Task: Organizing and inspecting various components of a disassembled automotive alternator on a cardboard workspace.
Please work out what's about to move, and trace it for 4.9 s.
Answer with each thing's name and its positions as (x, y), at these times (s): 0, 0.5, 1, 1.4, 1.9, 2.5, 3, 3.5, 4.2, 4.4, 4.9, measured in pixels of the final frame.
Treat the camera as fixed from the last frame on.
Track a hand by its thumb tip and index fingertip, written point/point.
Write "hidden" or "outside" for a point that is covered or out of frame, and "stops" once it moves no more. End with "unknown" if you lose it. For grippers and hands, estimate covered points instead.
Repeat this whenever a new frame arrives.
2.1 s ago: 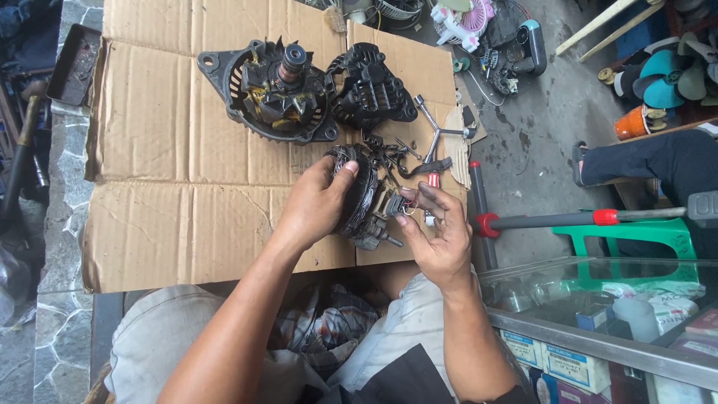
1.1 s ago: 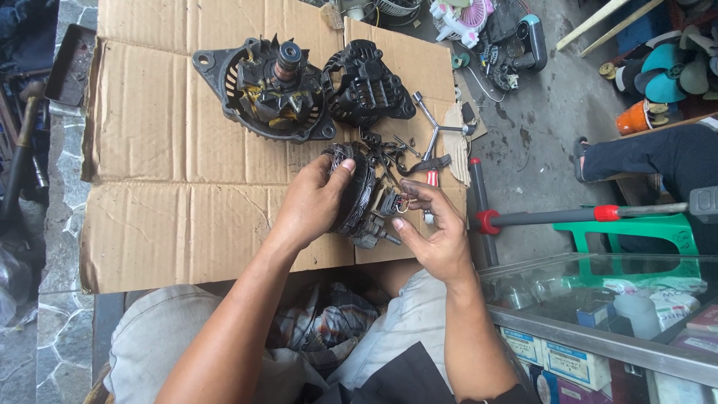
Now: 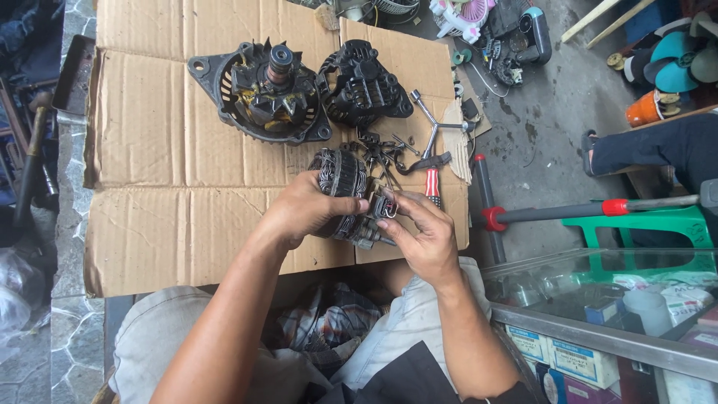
alternator stator with rectifier and regulator: (348, 198) (341, 195) stops
gray and orange connector plug: (381, 206) (375, 198) (374, 194) (374, 193) (373, 196) (379, 193) (414, 178) (420, 177) (421, 176) (417, 177) (378, 191)
left hand: (371, 203)/(360, 194) (359, 197)/(347, 188) (352, 193)/(340, 186) stops
right hand: (381, 219)/(386, 192) (394, 199)/(387, 180) (389, 191)/(380, 173) (372, 219)/(377, 176) (373, 208)/(376, 184) (382, 205)/(386, 180) (430, 180)/(410, 167) (433, 175)/(403, 166) (435, 175)/(404, 167) (434, 178)/(413, 161) (381, 202)/(386, 178)

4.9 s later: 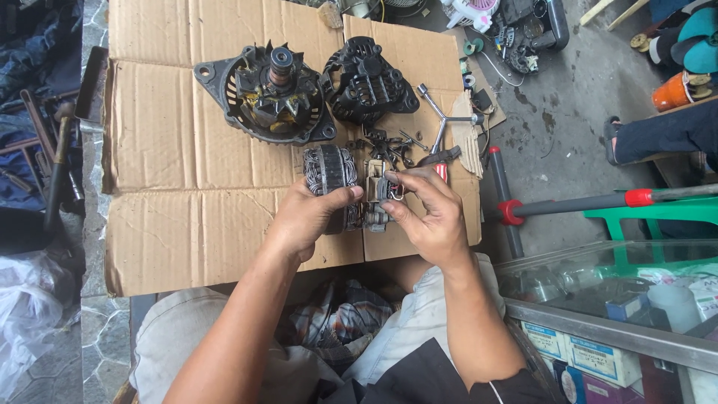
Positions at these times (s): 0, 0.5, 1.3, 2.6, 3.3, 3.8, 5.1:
gray and orange connector plug: (383, 189) (381, 189) (382, 191) (427, 166) (427, 169) (429, 170) (418, 161)
right hand: (386, 200)/(391, 175) (381, 201)/(384, 175) (380, 202)/(383, 178) (440, 161)/(419, 162) (443, 163)/(414, 153) (446, 163)/(413, 151) (409, 171)/(416, 158)

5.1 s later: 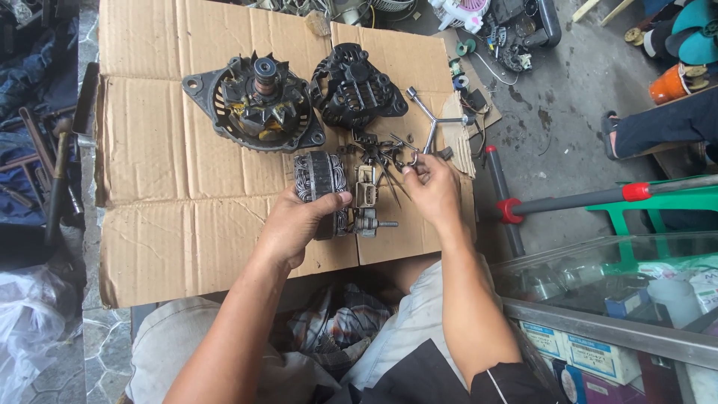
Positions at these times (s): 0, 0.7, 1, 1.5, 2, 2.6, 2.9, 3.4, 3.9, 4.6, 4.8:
alternator stator with rectifier and regulator: (333, 196) (333, 196) (333, 197) (327, 195) (333, 197) (336, 200) (335, 201) (334, 202) (325, 197) (317, 196) (305, 198)
metal tweezers: (392, 183) (392, 183) (391, 177) (419, 164) (441, 163) (432, 174) (435, 174) (437, 175) (414, 177) (388, 181) (388, 181)
left hand: (348, 199)/(338, 190) (348, 199)/(340, 194) (347, 201)/(339, 195) (343, 194)/(333, 189) (348, 198)/(338, 192) (355, 206)/(343, 200) (356, 207)/(345, 201) (356, 207)/(343, 200) (335, 197)/(324, 192) (291, 170)/(297, 177) (257, 163)/(269, 173)
right hand: (403, 174)/(409, 160) (413, 168)/(409, 150) (385, 183)/(387, 167) (427, 162)/(429, 156) (455, 159)/(451, 156) (442, 167)/(441, 158) (442, 167)/(443, 157) (445, 165)/(446, 156) (397, 182)/(404, 169) (410, 171)/(417, 153) (410, 170)/(416, 152)

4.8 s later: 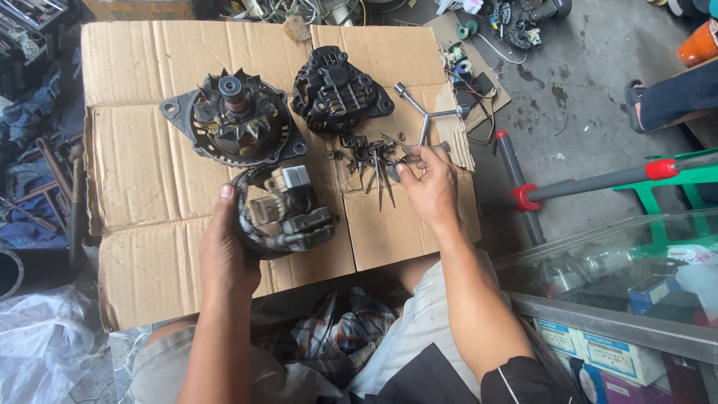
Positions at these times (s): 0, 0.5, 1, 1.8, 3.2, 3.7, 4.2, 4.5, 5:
alternator stator with rectifier and regulator: (284, 211) (256, 219) (246, 219) (244, 219) (244, 219) (239, 206) (222, 128) stops
alternator front housing with rotor: (237, 121) (237, 121) (237, 121) (237, 121) (326, 121) (358, 187) (350, 194) (332, 211) (319, 212)
left hand: (230, 181)/(251, 187) (204, 200)/(213, 207) (159, 201)/(204, 197) (136, 180)/(168, 175) (128, 199)/(145, 217) (161, 259)/(211, 214) (148, 191)/(161, 178) (278, 190)/(281, 186) (275, 182)/(278, 178)
right hand: (401, 168)/(405, 150) (403, 165)/(406, 151) (403, 165)/(404, 152) (382, 161)/(384, 148) (365, 163)/(344, 155) (384, 221)/(367, 214) (380, 226)/(361, 221) (363, 238)/(343, 233) (356, 234)/(349, 211)

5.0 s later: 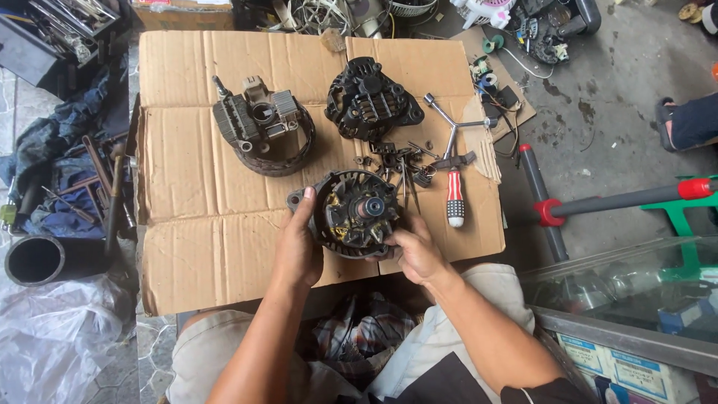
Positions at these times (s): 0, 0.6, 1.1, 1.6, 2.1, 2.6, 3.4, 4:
metal tweezers: (407, 186) (407, 186) (414, 182) (437, 185) (432, 199) (425, 200) (419, 215) (416, 227)
left hand: (314, 183)/(312, 180) (308, 197)/(303, 198) (361, 233)/(322, 187) (368, 250)/(340, 182) (377, 254)/(333, 177) (375, 250)/(332, 178) stops
right hand: (384, 238)/(377, 216) (415, 206)/(411, 196) (416, 208)/(418, 194) (421, 188)/(423, 181) (420, 199)/(416, 188) (411, 202)/(409, 195) (404, 219)/(403, 214) (396, 232)/(396, 225)

